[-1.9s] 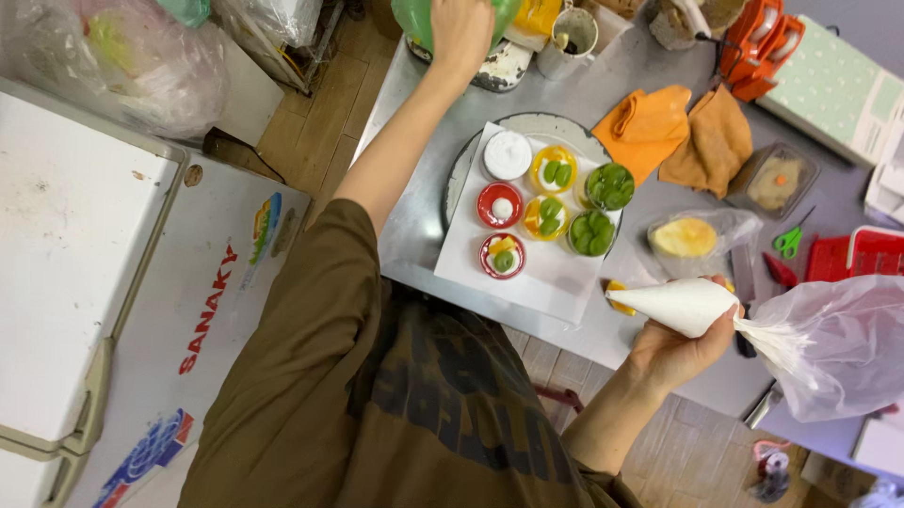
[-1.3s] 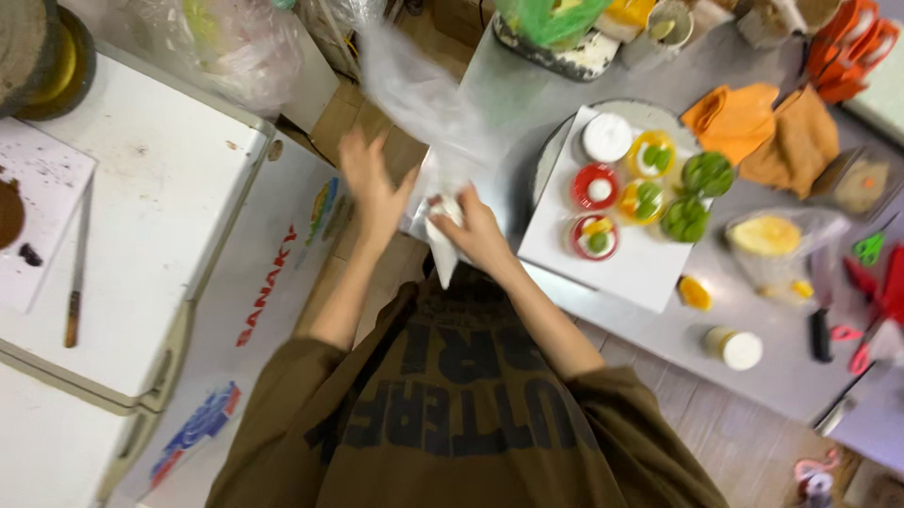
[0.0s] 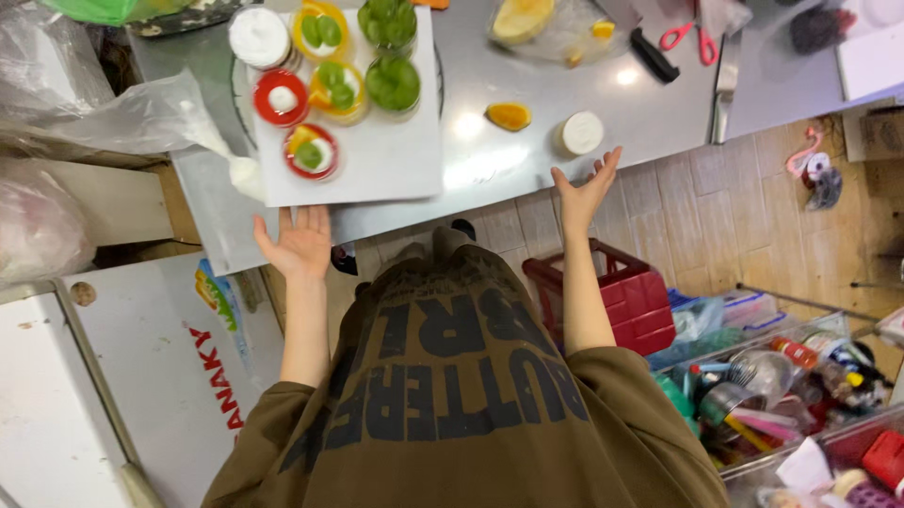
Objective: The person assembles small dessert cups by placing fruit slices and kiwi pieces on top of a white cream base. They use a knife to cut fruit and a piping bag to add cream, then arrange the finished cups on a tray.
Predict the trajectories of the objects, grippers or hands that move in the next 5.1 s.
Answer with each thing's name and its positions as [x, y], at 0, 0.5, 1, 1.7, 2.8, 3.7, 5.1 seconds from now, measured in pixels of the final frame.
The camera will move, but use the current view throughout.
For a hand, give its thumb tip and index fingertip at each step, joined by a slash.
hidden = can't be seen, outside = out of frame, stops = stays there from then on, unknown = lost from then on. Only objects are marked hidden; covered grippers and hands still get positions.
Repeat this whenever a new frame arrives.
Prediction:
white square tray with dessert cups: [350, 99] [318, 134] [306, 134] [321, 125] [321, 125] [291, 123] [271, 130]
small white cream cup: [581, 134] [529, 104] [454, 95] stops
large orange wedge: [508, 116] [508, 116] [493, 140] [594, 45] [571, 71] stops
small orange piece: [602, 30] [602, 30] [602, 30] hidden [605, 23] [169, 15] [185, 53]
left hand: [258, 218]/[289, 191] [324, 264]/[356, 235] [302, 265]/[356, 208] [330, 261]/[370, 213] [318, 257]/[336, 226] [305, 217]/[242, 192] [255, 210]/[248, 204]
right hand: [551, 172]/[617, 147] [511, 129]/[536, 62] [479, 126]/[482, 73] [580, 67]/[618, 19] [616, 18]/[626, 4] [228, 5]/outside [247, 54]/[228, 39]

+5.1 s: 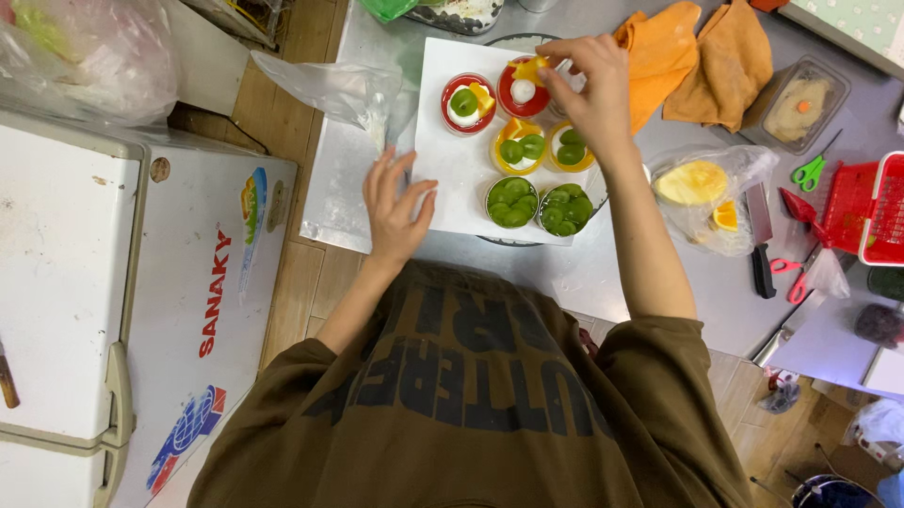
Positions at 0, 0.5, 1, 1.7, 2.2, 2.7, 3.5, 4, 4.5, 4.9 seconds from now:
left hand: [435, 192]/[436, 186] [461, 208]/[463, 197] stops
right hand: [541, 74]/[539, 55] [528, 75]/[515, 64] [526, 79]/[524, 71] [543, 73]/[537, 64] [540, 82]/[537, 75] [541, 78]/[542, 75] [542, 120]/[540, 70] [555, 103]/[540, 86] [567, 94]/[540, 71] [589, 96]/[576, 56]

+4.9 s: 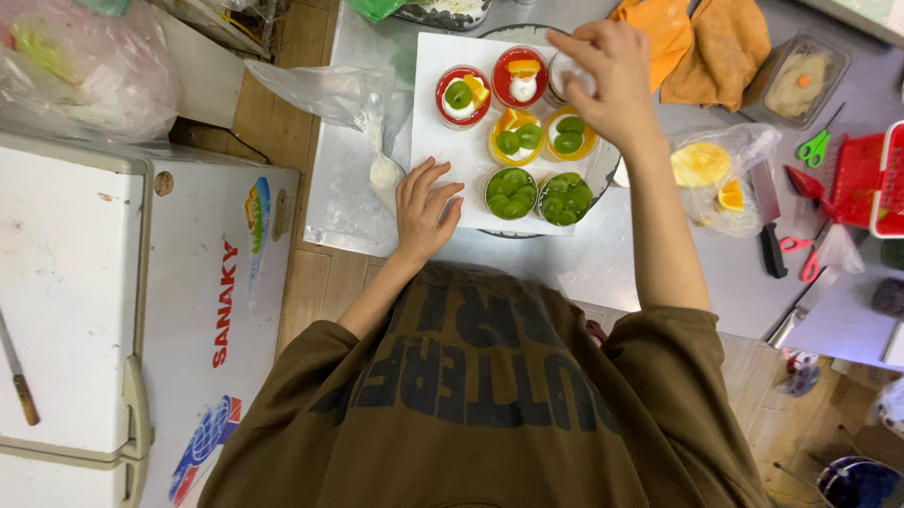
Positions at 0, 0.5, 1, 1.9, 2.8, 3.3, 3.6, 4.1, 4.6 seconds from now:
black-handled knife: [768, 217] [768, 217] [768, 217] [750, 175] [671, 257] [638, 222] [658, 263] [660, 266] [737, 200]
green grape piece: hidden hidden hidden [863, 188] [631, 228] [624, 228] [628, 224] [633, 226] [635, 245]
green grape piece: hidden hidden hidden hidden hidden hidden [631, 220] [636, 222] [672, 221]
left hand: [458, 199]/[460, 186] [508, 247]/[515, 245] [676, 291]/[704, 282] [858, 197]/[877, 175] [636, 236]/[628, 230] [630, 233]/[626, 227] [633, 230]/[624, 226] [635, 230]/[628, 224] [642, 251]/[649, 232]
right hand: [573, 80]/[557, 41] [682, 238]/[690, 218] [742, 240]/[770, 217] [701, 238]/[723, 214] [667, 278]/[671, 274] [639, 248]/[642, 243] [658, 282]/[661, 276] [667, 290]/[670, 286] [712, 240]/[742, 216]

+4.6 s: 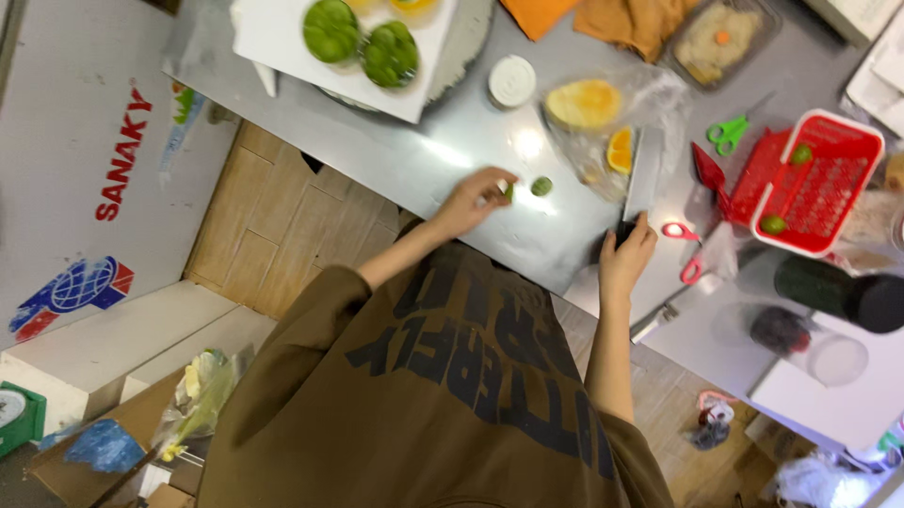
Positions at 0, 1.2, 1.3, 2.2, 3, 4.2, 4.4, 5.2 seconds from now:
green grape piece: [504, 192] outside outside outside outside outside outside outside
green grape piece: [541, 186] [541, 186] [541, 186] [541, 186] [541, 186] [541, 186] [549, 178] outside
left hand: [511, 201]/[520, 180] outside outside outside outside [323, 84]/[322, 67] [315, 58]/[312, 39] outside
right hand: [610, 232]/[645, 213] [554, 192]/[588, 181] [553, 190]/[585, 178] [568, 208]/[594, 200] [569, 212]/[592, 204] [557, 211]/[584, 202] [561, 195]/[582, 188] [518, 42]/[537, 29]

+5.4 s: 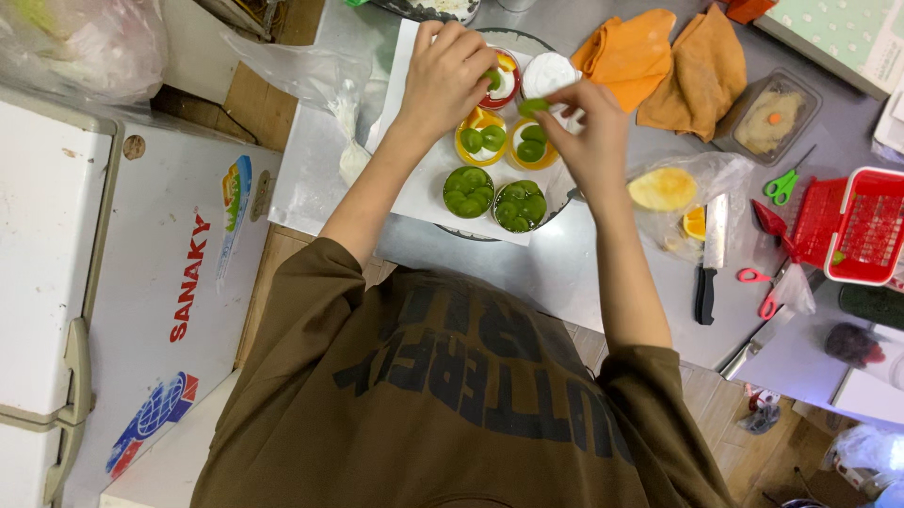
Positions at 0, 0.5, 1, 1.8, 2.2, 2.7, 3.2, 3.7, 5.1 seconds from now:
white square tray with dessert cups: [473, 134] [473, 134] [473, 134] [466, 127] [470, 120] [469, 123] [472, 131] [451, 175] [451, 175]
green grape piece: [490, 79] [492, 78] [490, 79] [478, 98] stops
green grape piece: [533, 107] [503, 89] [505, 93] [502, 90] [500, 82] [497, 85] [493, 131] stops
left hand: [485, 79]/[489, 64] [490, 80]/[489, 69] [482, 80]/[480, 66] [387, 144]/[373, 118] [394, 176]/[380, 148] [395, 177]/[382, 151] [393, 174]/[375, 145] [435, 186]/[428, 159] [432, 288]/[411, 259]
right hand: [539, 117]/[554, 105] [509, 96]/[521, 89] [513, 102]/[531, 94] [534, 117]/[553, 110] [502, 84]/[515, 73] [507, 82]/[518, 73] [575, 114]/[584, 92] [661, 220]/[671, 210] [551, 296]/[561, 277]

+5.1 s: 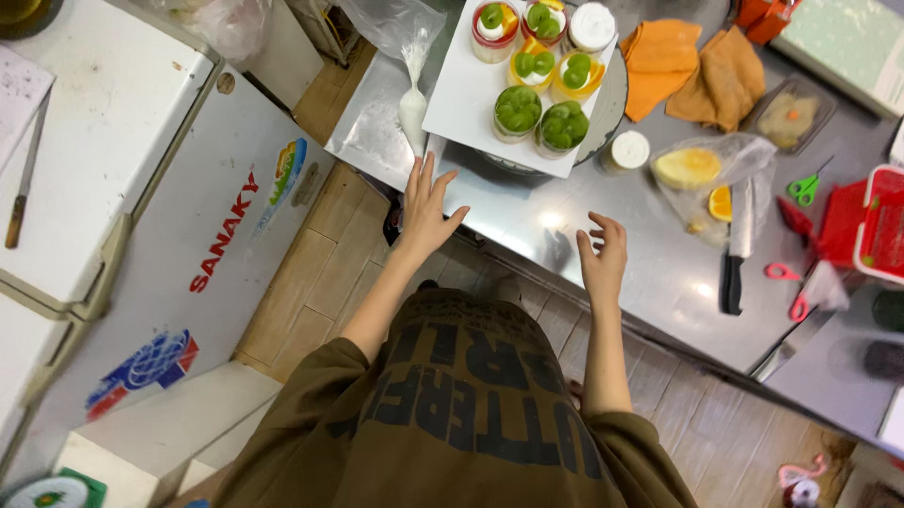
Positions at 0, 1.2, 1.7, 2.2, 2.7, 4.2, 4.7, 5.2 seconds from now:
small white cream cup: [629, 151] [600, 154] [606, 206] [470, 195] [425, 80] [452, 75] stops
brownish-orange cloth: [720, 82] [720, 82] [720, 82] [720, 82] [720, 82] [730, 118] [635, 291] [605, 165]
left hand: [466, 210]/[453, 174] [610, 187]/[623, 127] [608, 223]/[624, 163] [484, 216]/[448, 147] [439, 107]/[403, 21] [458, 217]/[448, 183] [462, 217]/[475, 186] [428, 232]/[438, 203]
right hand: [580, 232]/[591, 215] [667, 296]/[684, 284] [653, 291]/[664, 273] [594, 269]/[596, 248] [506, 261]/[510, 241] [726, 137]/[776, 122] [623, 272]/[672, 282] [586, 147]/[609, 122]

